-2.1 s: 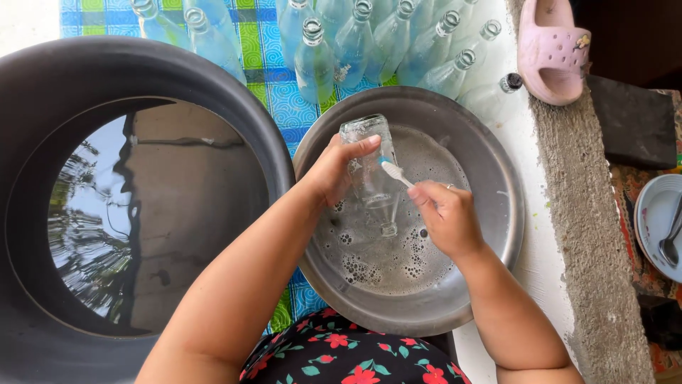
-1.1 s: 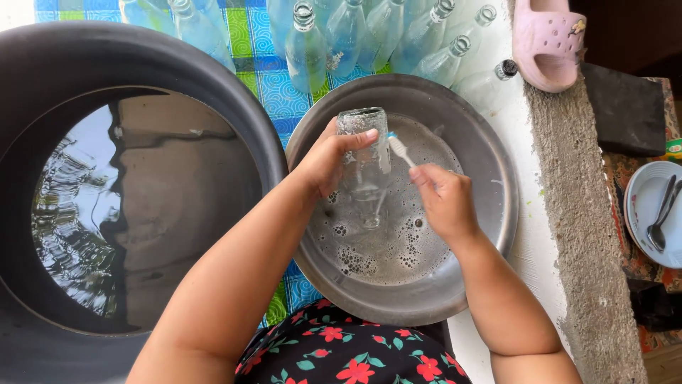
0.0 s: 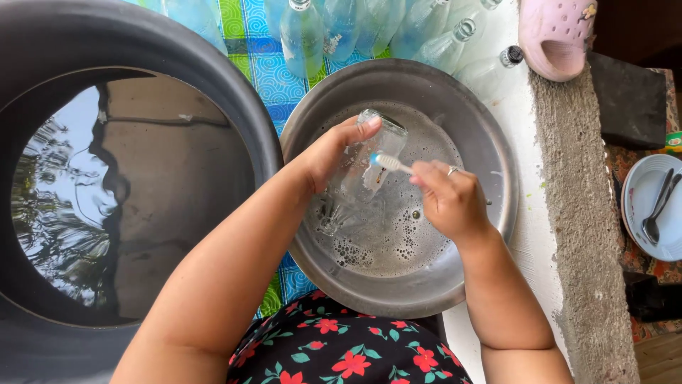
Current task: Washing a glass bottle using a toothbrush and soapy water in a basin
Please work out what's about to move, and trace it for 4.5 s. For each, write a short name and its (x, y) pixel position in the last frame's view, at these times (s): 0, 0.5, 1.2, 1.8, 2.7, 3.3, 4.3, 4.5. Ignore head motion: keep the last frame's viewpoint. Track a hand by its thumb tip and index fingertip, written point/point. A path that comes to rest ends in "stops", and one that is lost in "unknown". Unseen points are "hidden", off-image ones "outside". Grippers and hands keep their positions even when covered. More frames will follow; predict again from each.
clear glass bottle: (362, 169) (363, 172) (362, 168) (354, 166) (365, 163) (358, 170) (378, 133) (371, 126)
white and blue toothbrush: (407, 170) (423, 161) (419, 157) (410, 154) hidden hidden (396, 172) (406, 147)
left hand: (374, 123)/(375, 120) (378, 127)/(379, 122) (388, 127)/(390, 143) (390, 123)/(370, 134) (379, 176)/(345, 133) (366, 183)/(328, 151) (390, 169)/(373, 100) (387, 156)/(363, 95)
right hand: (413, 174)/(411, 171) (430, 166)/(422, 164) (425, 162)/(419, 162) (415, 158)/(411, 165) (399, 179)/(396, 172) (399, 175)/(398, 170) (395, 158)/(398, 162) (408, 151)/(402, 153)

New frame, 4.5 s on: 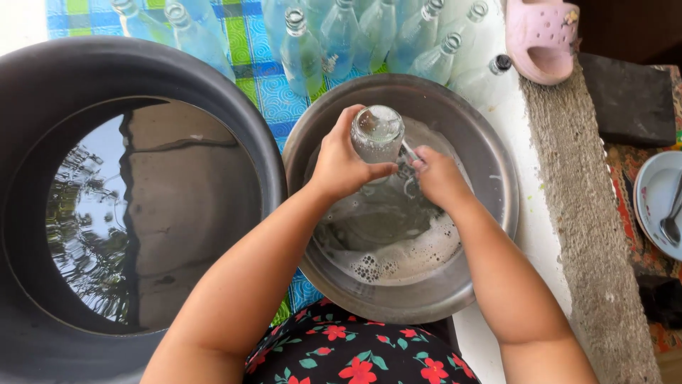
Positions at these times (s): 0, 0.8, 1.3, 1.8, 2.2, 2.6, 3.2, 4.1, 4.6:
clear glass bottle: (376, 139) (384, 153) (383, 152) (379, 145) (378, 147) (380, 147) (373, 137) (379, 151) (383, 158)
left hand: (393, 167)/(367, 110) (385, 179)/(385, 122) (393, 176)/(391, 125) (388, 165)/(387, 115) (386, 171)/(384, 119) (399, 171)/(379, 122) (383, 159)/(377, 108) (385, 173)/(390, 120) (397, 185)/(388, 127)
right hand: (416, 161)/(410, 163) (423, 154)/(433, 166) (425, 153)/(432, 165) (421, 155)/(427, 170) (412, 161)/(424, 175) (411, 165)/(417, 175) (418, 155)/(422, 163) (420, 161)/(422, 169) (427, 155)/(427, 167)

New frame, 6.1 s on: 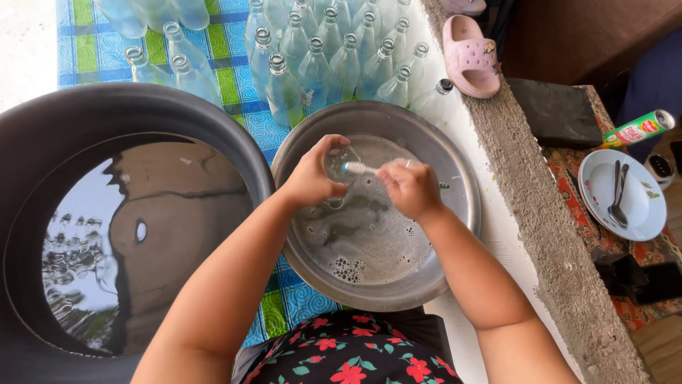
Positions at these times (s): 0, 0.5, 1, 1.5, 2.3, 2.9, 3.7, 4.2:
white and blue toothbrush: (377, 172) (372, 177) (368, 166) (368, 170) (357, 182) (369, 176) (373, 168) (366, 181)
left hand: (344, 191)/(347, 145) (353, 200)/(356, 152) (353, 204)/(356, 156) (351, 205)/(357, 158) (354, 189)/(343, 140) (350, 184)/(340, 143) (345, 182)/(339, 136) (351, 191)/(346, 143)
right hand: (380, 170)/(385, 177) (374, 178)/(379, 180) (371, 168)/(381, 172) (371, 172)/(379, 176) (359, 184)/(370, 187) (372, 176)/(379, 182) (373, 168)/(382, 174) (367, 181)/(376, 187)

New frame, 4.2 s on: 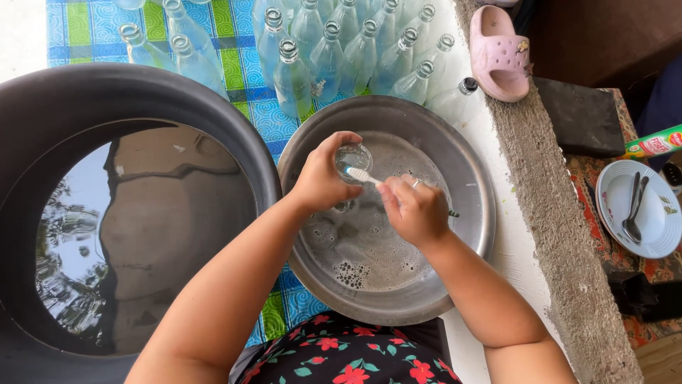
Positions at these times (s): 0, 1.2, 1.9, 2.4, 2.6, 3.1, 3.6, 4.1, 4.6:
clear glass bottle: (352, 169) (351, 164) (347, 164) (350, 167) (352, 178) (363, 201) (351, 209) (359, 198) (366, 179)
white and blue toothbrush: (378, 182) (380, 183) (380, 180) (398, 159) (401, 165) (398, 172) (413, 178) (397, 169) (420, 153)
left hand: (362, 191)/(359, 141) (361, 189)/(355, 137) (362, 188)/(354, 133) (364, 190)/(354, 147) (363, 189)/(337, 153) (340, 210)/(348, 185) (363, 175)/(325, 172) (371, 204)/(343, 179) (368, 180)/(369, 170)
right hand: (381, 183)/(388, 189) (381, 184)/(390, 187) (382, 180)/(392, 188) (400, 165)/(406, 167) (414, 186)/(409, 172) (409, 188)/(402, 183) (411, 193)/(411, 187) (397, 180)/(394, 180) (427, 155)/(414, 172)

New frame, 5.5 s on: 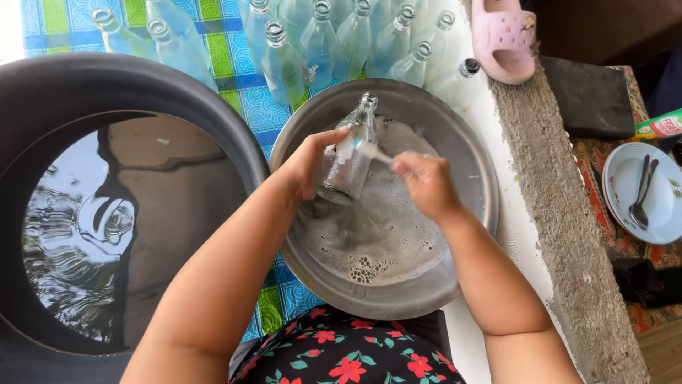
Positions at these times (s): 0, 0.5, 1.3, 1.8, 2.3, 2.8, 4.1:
white and blue toothbrush: (389, 160) (373, 189) (386, 165) (384, 166) (375, 191) (395, 150) (364, 199)
left hand: (344, 125)/(352, 145) (349, 130)/(353, 149) (360, 130)/(347, 145) (349, 133)/(349, 149) (353, 129)/(354, 145) (351, 131)/(351, 142) (335, 138)/(341, 152)
right hand: (392, 164)/(388, 168) (381, 191)/(380, 197) (394, 171)/(391, 174) (392, 171)/(388, 179) (383, 192)/(380, 199) (404, 160)/(399, 163) (373, 203)/(374, 204)

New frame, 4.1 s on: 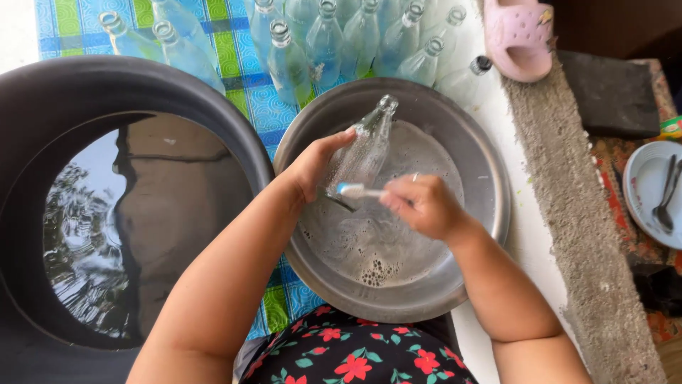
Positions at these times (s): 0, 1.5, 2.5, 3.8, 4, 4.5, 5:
white and blue toothbrush: (375, 193) (398, 168) (392, 216) (406, 164) (387, 198) (393, 183) (407, 166)
left hand: (346, 129)/(352, 143) (357, 130)/(363, 141) (375, 133)/(381, 142) (381, 130)/(373, 145) (361, 129)/(362, 146) (356, 139)/(358, 155) (362, 127)/(371, 152)
right hand: (384, 197)/(385, 198) (406, 172)/(403, 179) (400, 219)/(401, 213) (414, 167)/(409, 169) (397, 200)/(396, 193) (407, 185)/(406, 184) (416, 173)/(417, 170)

